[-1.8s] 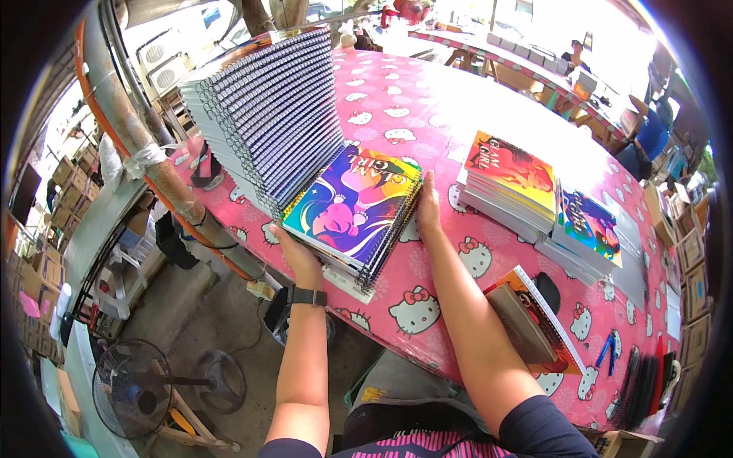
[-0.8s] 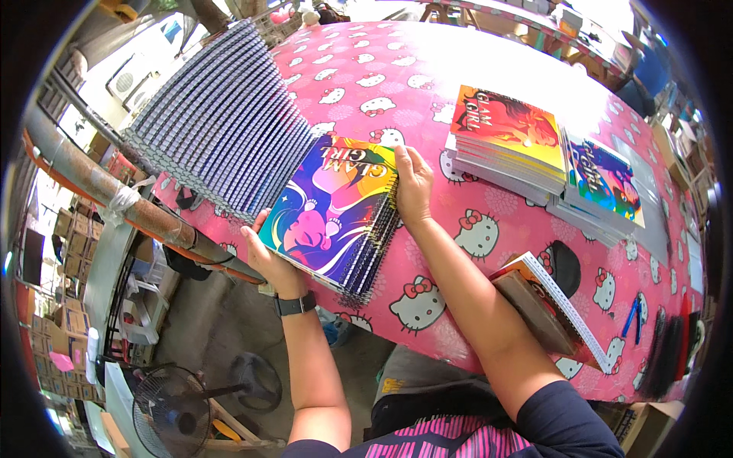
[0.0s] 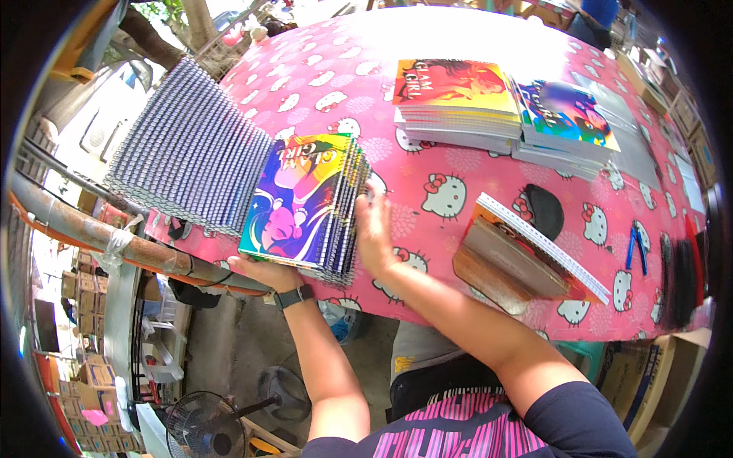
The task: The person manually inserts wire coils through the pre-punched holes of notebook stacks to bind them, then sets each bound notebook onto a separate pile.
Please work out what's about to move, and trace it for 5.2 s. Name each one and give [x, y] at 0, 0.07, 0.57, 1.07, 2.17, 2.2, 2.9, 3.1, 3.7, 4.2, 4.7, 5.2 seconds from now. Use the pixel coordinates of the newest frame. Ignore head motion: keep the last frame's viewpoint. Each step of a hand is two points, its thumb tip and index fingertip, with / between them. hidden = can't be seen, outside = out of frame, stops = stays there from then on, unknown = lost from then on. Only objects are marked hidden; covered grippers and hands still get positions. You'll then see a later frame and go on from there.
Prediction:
orange Glam Girl notebook: [536, 251] [536, 251] [536, 251] [536, 251] [534, 253] [534, 251] [514, 240] [517, 238] [507, 239] [503, 233] [514, 237] [530, 249]
black spiral coil: hidden hidden hidden hidden [651, 270] [651, 270] [618, 295] [620, 290] [611, 323] [616, 324] [621, 325] [628, 321]
black rubber pad: [544, 210] [544, 210] [544, 210] [544, 210] [544, 210] [544, 210] [544, 210] [544, 210] [544, 210] [541, 217] [613, 257] [628, 284]
left hand: [228, 260]/[250, 224] [230, 258]/[255, 223] [233, 247]/[256, 218] [225, 234]/[230, 223] [462, 200]/[461, 203] [463, 199]/[461, 201] [590, 295]/[594, 273] [584, 287]/[592, 274] [582, 298]/[587, 284] [584, 290]/[590, 275] [576, 282]/[584, 256] [560, 276]/[578, 224]
right hand: [358, 197]/[369, 183] [350, 211]/[366, 192] [337, 215]/[363, 190] [382, 325]/[364, 275] [662, 263]/[665, 263] [664, 262]/[666, 263] [607, 296]/[610, 279] [609, 292]/[614, 278] [593, 281]/[584, 256] [536, 246]/[531, 210] [641, 271]/[598, 252] [658, 291]/[618, 281]

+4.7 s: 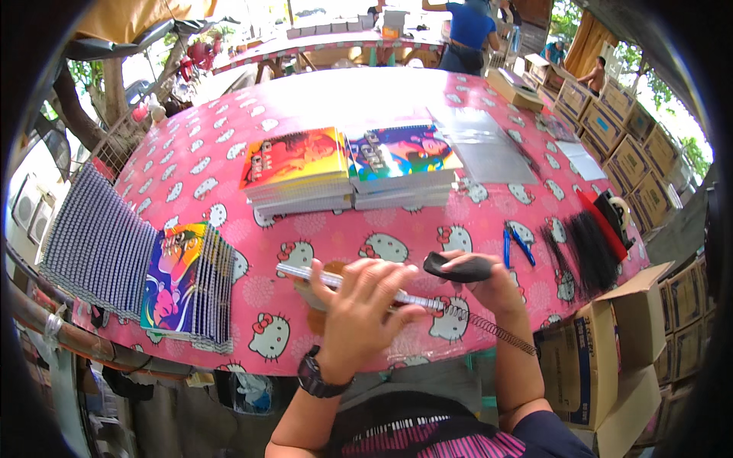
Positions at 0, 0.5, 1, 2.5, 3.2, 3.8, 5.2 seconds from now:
orange Glam Girl notebook: [341, 283] [358, 290] [355, 289] [371, 288] [379, 310] [339, 288] [189, 257]
black spiral coil: [487, 326] [477, 323] [449, 308] [382, 279] [406, 301] [349, 272] hidden
black rubber pad: [457, 268] [458, 290] [423, 282] [355, 240] [382, 255] stops
left hand: [416, 304]/[413, 279] [398, 303]/[388, 254] [324, 276]/[281, 243] [308, 269]/[300, 247] [386, 304]/[378, 288] [293, 273]/[284, 264] [181, 237]/[176, 225]
right hand: [493, 269]/[443, 269] [503, 283]/[452, 290] [458, 280]/[418, 281] [354, 242]/[343, 242] [386, 314]/[396, 287] [420, 291]/[449, 222] [456, 263]/[454, 256]

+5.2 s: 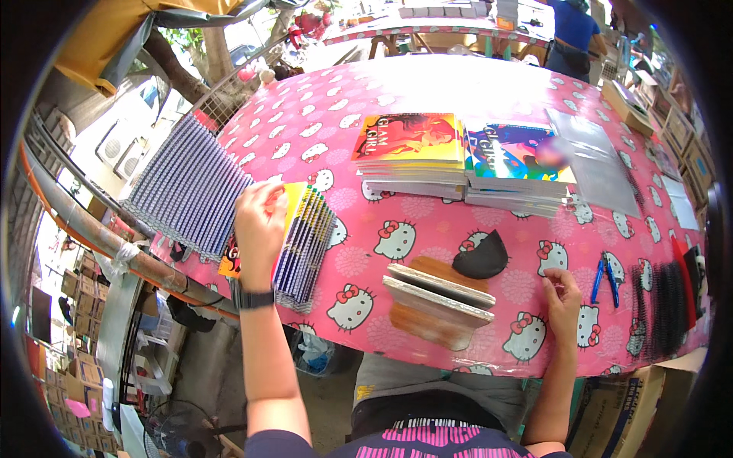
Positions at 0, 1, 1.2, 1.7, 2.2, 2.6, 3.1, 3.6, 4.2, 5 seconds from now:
orange Glam Girl notebook: [286, 218] [279, 230] [257, 235] stops
black rubber pad: [482, 256] [482, 256] [482, 256] [482, 256] [482, 256] [482, 256] [482, 256] [479, 263] [492, 278] [550, 280]
bundle of unbound orange notebooks: [410, 141] [410, 141] [410, 141] [410, 141] [410, 141] [410, 141] [404, 141] [406, 146] [409, 148] [403, 201]
left hand: [280, 197]/[277, 185] [298, 185]/[311, 186] [305, 183]/[311, 186] [298, 183]/[313, 180] [300, 184]/[312, 179] [311, 182]/[312, 182] [366, 142]/[361, 153] [363, 144]/[361, 151] [368, 152]/[371, 156] [372, 225]/[364, 212]
right hand: [546, 281]/[547, 273] [540, 284]/[540, 278] [541, 284]/[540, 279] [541, 284]/[540, 277] [540, 284]/[540, 278] [539, 283]/[539, 278] [537, 285]/[538, 280] [474, 265]/[479, 241] [468, 244]/[471, 237] [470, 245]/[488, 209]

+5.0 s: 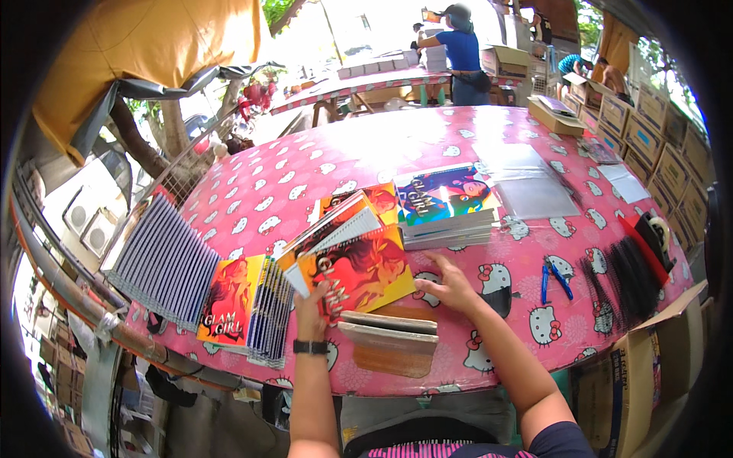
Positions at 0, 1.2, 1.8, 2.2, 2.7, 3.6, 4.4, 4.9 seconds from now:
bundle of unbound orange notebooks: [349, 259] [428, 246] [434, 244] [430, 241] [432, 244] [423, 241] [441, 243] [426, 241]
bundle of unbound orange notebooks: [372, 202] [372, 202] [372, 202] [372, 202] [372, 202] [372, 202] [355, 215] [356, 210]
left hand: [328, 284]/[320, 273] [403, 261]/[389, 231] [397, 260]/[394, 243] [398, 265]/[396, 249] [399, 280]/[394, 258] [391, 280]/[391, 262] [334, 219]/[328, 230] [306, 208]/[328, 222]
right hand: [416, 285]/[428, 252] [459, 266]/[469, 234] [459, 267]/[474, 236] [457, 275]/[481, 240] [464, 275]/[481, 238] [455, 274]/[474, 235] [476, 266]/[484, 241] [469, 264]/[482, 242]

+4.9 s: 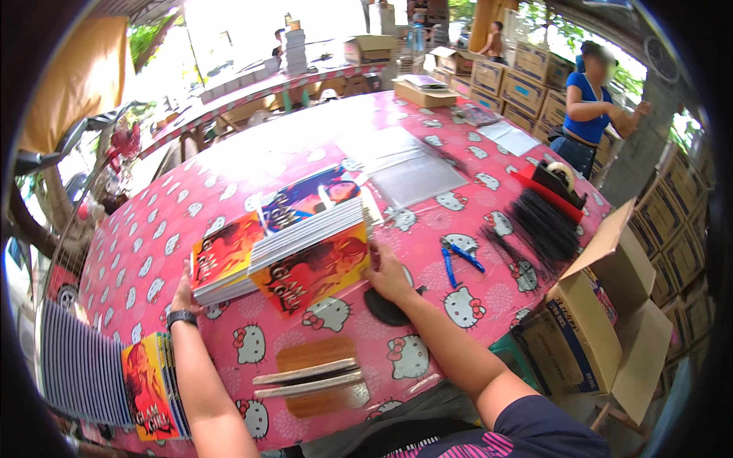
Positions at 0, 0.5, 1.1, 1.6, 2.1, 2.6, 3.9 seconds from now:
black rubber pad: [386, 307] [386, 307] [386, 307] [386, 307] [429, 285] [436, 292] [436, 292]
bundle of unbound orange notebooks: [313, 259] [318, 258] [311, 234] stops
bundle of unbound orange notebooks: [226, 255] [229, 256] [148, 201] [291, 279] [312, 289] [321, 281] [319, 282]
left hand: [184, 260]/[211, 267] [206, 267]/[215, 268] [107, 280]/[107, 259] [264, 329]/[248, 300] [303, 332]/[280, 305] [299, 319]/[291, 303] [305, 318]/[295, 304]
right hand: [364, 270]/[370, 243] [368, 270]/[374, 244] [316, 266]/[320, 184] [343, 298]/[348, 246] [405, 298]/[408, 247] [355, 300]/[370, 239] [348, 281]/[336, 256]

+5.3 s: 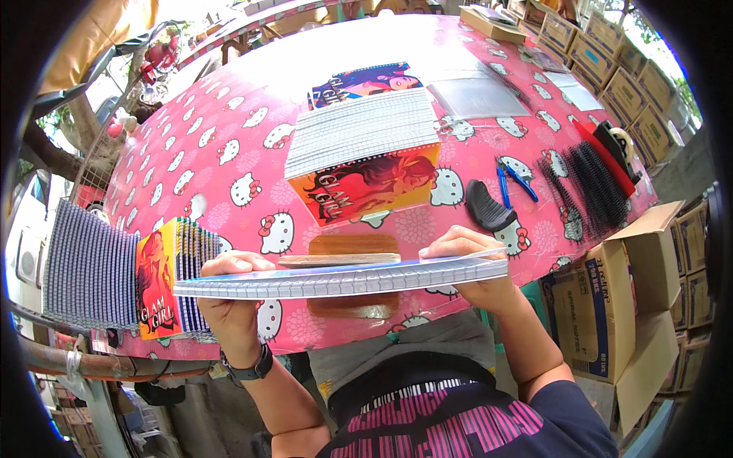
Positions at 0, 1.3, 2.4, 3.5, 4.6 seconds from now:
blue Glam Girl notebook: [344, 277] [335, 259] [302, 256] [306, 260] [311, 256]
black spiral coil: hidden [563, 192] [563, 187] [559, 200] [439, 256]
left hand: [264, 287]/[240, 268] [246, 247]/[246, 225] [400, 265]/[399, 259] [401, 268]/[398, 259] [409, 271]/[403, 261]
right hand: [435, 267]/[427, 254] [561, 170]/[564, 170] [552, 137]/[548, 142] [567, 190]/[563, 164] [442, 263]/[429, 242]

